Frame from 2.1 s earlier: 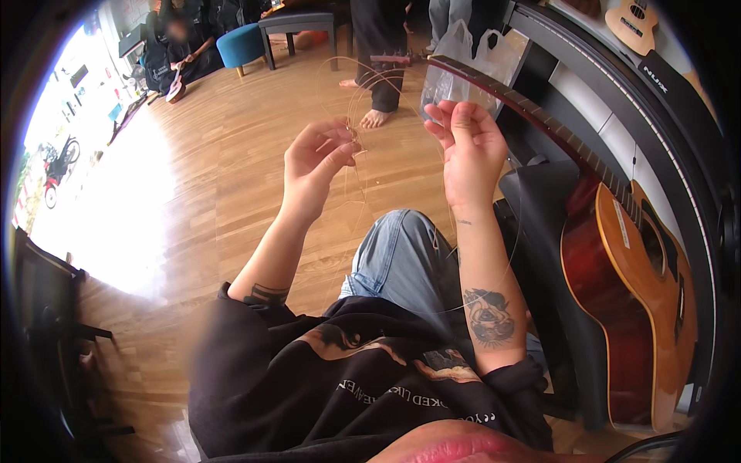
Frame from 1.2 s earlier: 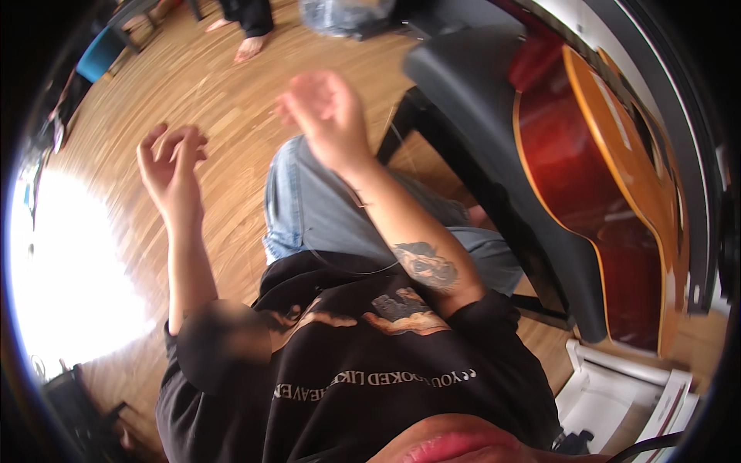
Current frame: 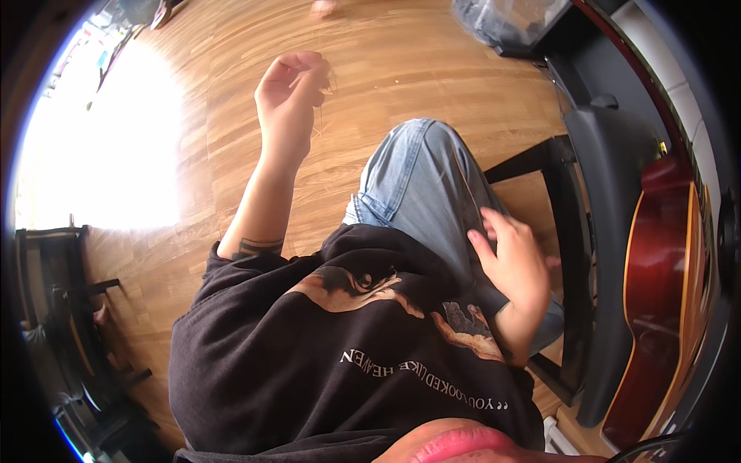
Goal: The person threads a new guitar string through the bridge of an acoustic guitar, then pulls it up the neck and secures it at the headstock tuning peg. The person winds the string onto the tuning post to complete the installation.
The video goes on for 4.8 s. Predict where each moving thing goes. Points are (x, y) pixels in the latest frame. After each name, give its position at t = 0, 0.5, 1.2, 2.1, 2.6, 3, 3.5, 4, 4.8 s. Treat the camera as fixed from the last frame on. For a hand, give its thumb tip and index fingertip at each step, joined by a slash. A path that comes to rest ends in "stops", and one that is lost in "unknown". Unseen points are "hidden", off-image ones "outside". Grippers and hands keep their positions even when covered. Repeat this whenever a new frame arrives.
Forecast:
bunch of thin bronze guitar strings: (324, 90) (418, 105) (424, 104) (426, 114) (380, 108) (323, 100) (296, 90) (311, 96) (357, 93)
left hand: (320, 67)/(319, 59) (404, 106)/(404, 86) (415, 108)/(408, 80) (409, 104)/(399, 91) (375, 115)/(358, 104) (302, 105)/(278, 81) (277, 99)/(258, 82) (308, 117)/(278, 87) (335, 106)/(330, 87)
right hand: (476, 229)/(485, 210) (431, 110)/(436, 93) (436, 119)/(435, 99) (450, 109)/(447, 97) (379, 123)/(374, 102) (325, 108)/(326, 94) (307, 116)/(307, 81) (321, 106)/(325, 57) (369, 102)/(373, 89)

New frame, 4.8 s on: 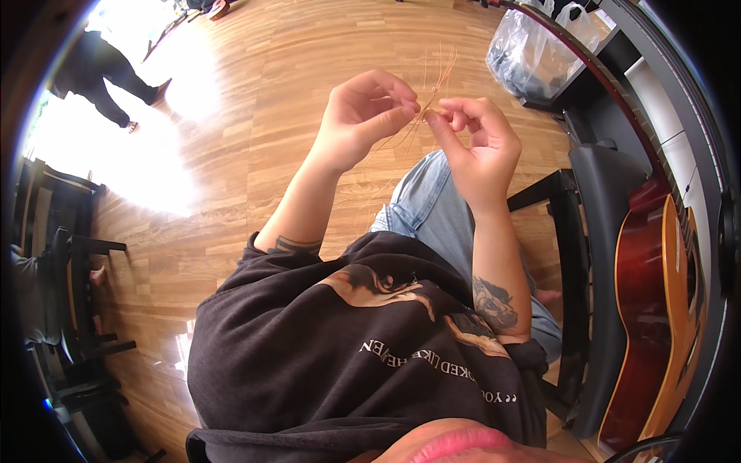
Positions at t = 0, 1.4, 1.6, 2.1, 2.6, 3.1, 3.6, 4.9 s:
bunch of thin bronze guitar strings: (425, 109) (418, 119) (422, 119) (452, 120) (470, 123) (456, 122) (447, 110) (423, 137)
left hand: (407, 115)/(406, 100) (395, 87)/(402, 102) (380, 79)/(382, 101) (439, 111)/(433, 101) (412, 103)/(419, 99) (441, 138)/(441, 128) (421, 112)/(421, 106) (416, 111)/(431, 118)
right hand: (431, 116)/(437, 107) (419, 120)/(415, 112) (434, 112)/(430, 106) (453, 106)/(449, 98) (474, 108)/(469, 100) (481, 109)/(478, 102) (533, 120)/(531, 112) (451, 112)/(444, 88)

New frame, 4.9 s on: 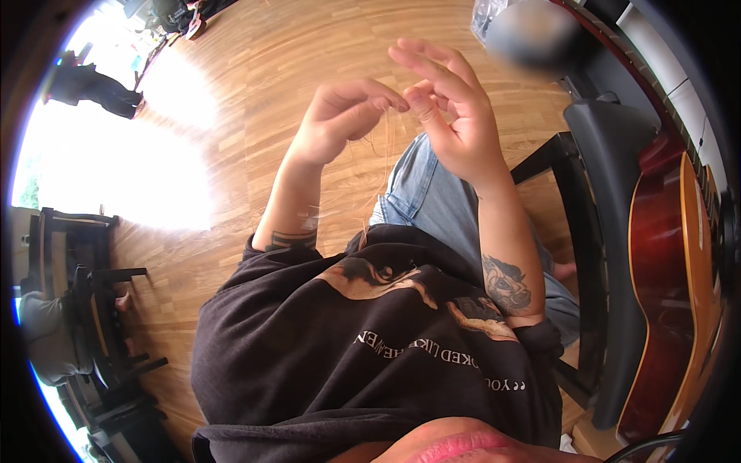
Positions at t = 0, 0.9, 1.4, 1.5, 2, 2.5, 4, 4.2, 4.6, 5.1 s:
bunch of thin bronze guitar strings: (387, 125) (306, 90) (283, 99) (309, 94) (395, 112) (393, 121) (403, 130) (419, 125) (434, 108) (429, 100)
left hand: (375, 98)/(396, 102) (297, 61)/(308, 72) (282, 58)/(296, 67) (295, 62)/(309, 70) (388, 94)/(385, 96) (385, 95)/(382, 99) (390, 114)/(395, 111) (401, 131)/(410, 115) (416, 108)/(421, 98) (421, 110)/(419, 101)
right hand: (411, 92)/(395, 68) (493, 80)/(491, 111) (435, 113)/(454, 135) (428, 116)/(440, 134) (406, 110)/(400, 99) (410, 116)/(395, 105) (470, 76)/(483, 114) (473, 89)/(495, 118) (443, 107)/(453, 102) (438, 104)/(442, 87)

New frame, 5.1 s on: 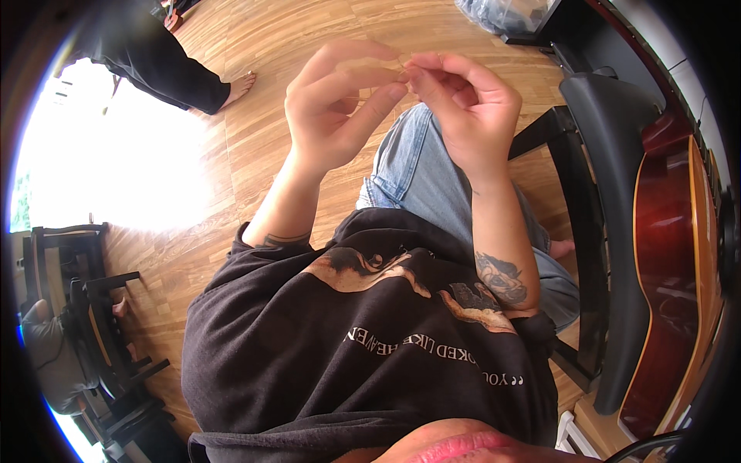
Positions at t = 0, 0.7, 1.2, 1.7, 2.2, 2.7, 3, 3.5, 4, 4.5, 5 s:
bunch of thin bronze guitar strings: (405, 74) (402, 90) (393, 85) (388, 81) (366, 79) (322, 74) (316, 72) (397, 91) (505, 82) (454, 95) (392, 90)
left hand: (397, 86)/(393, 76) (399, 101)/(400, 95) (370, 74)/(381, 78) (371, 69)/(393, 72) (349, 77)/(359, 50) (300, 64)/(297, 34) (293, 58)/(290, 34) (404, 118)/(400, 95) (357, 97)/(346, 81) (421, 124)/(419, 100) (383, 71)/(393, 67)
right hand: (416, 78)/(420, 59) (414, 83)/(405, 74) (417, 83)/(429, 81) (428, 72)/(437, 68) (443, 61)/(445, 67) (513, 74)/(477, 96) (395, 103)/(397, 115) (532, 64)/(509, 108) (577, 88)/(555, 123) (485, 78)/(466, 99) (583, 307)/(567, 172)

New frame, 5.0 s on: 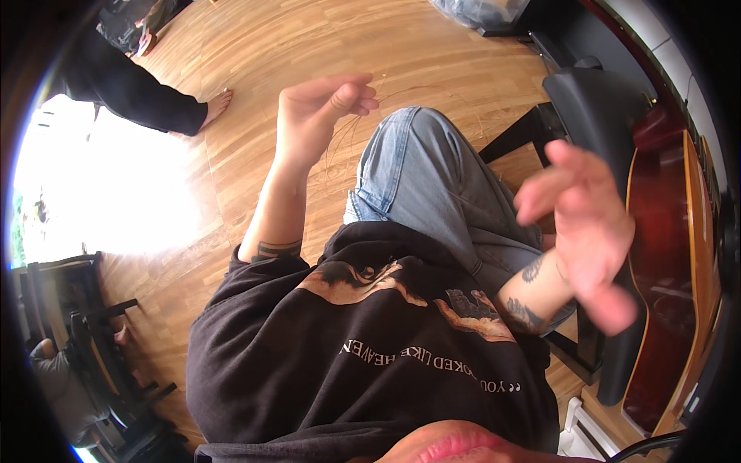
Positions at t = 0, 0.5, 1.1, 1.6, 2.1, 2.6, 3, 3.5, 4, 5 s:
bunch of thin bronze guitar strings: (365, 104) (382, 103) (399, 117) (390, 114) (404, 107) (396, 114) (403, 101) (390, 109) (398, 108) (409, 97)
left hand: (354, 86)/(364, 79) (300, 78)/(352, 85) (169, 90)/(172, 101) (230, 121)/(233, 78) (393, 112)/(394, 106) (393, 103)/(393, 103) (400, 113)/(395, 106) (379, 95)/(378, 99) (393, 110)/(393, 107) (404, 99)/(403, 92)
right hand: (576, 316)/(553, 186) (391, 117)/(396, 108) (412, 117)/(414, 114) (410, 115)/(410, 110) (412, 107)/(414, 104) (413, 115)/(412, 110) (408, 105)/(405, 103) (395, 107)/(400, 105) (398, 119)/(403, 119) (406, 108)/(409, 104)

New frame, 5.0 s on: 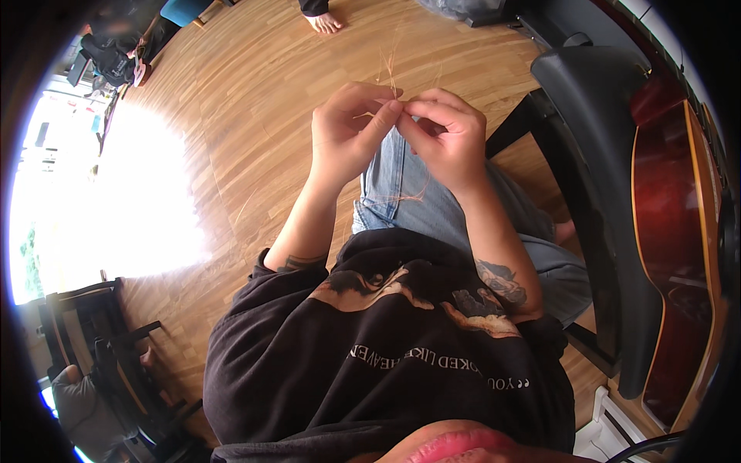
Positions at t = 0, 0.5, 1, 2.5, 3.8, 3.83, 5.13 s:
bunch of thin bronze guitar strings: (399, 104) (401, 113) (396, 109) (420, 129) (449, 100) (451, 100) (441, 114)
left hand: (394, 107)/(392, 99) (388, 104)/(397, 97) (385, 107)/(390, 98) (242, 103)/(273, 97) (144, 143)/(154, 129) (141, 147)/(148, 140) (360, 149)/(353, 140)
right hand: (397, 116)/(400, 111) (395, 122)/(409, 99) (397, 120)/(403, 109) (425, 93)/(439, 81) (458, 109)/(458, 100) (459, 110)/(459, 101) (482, 90)/(484, 86)

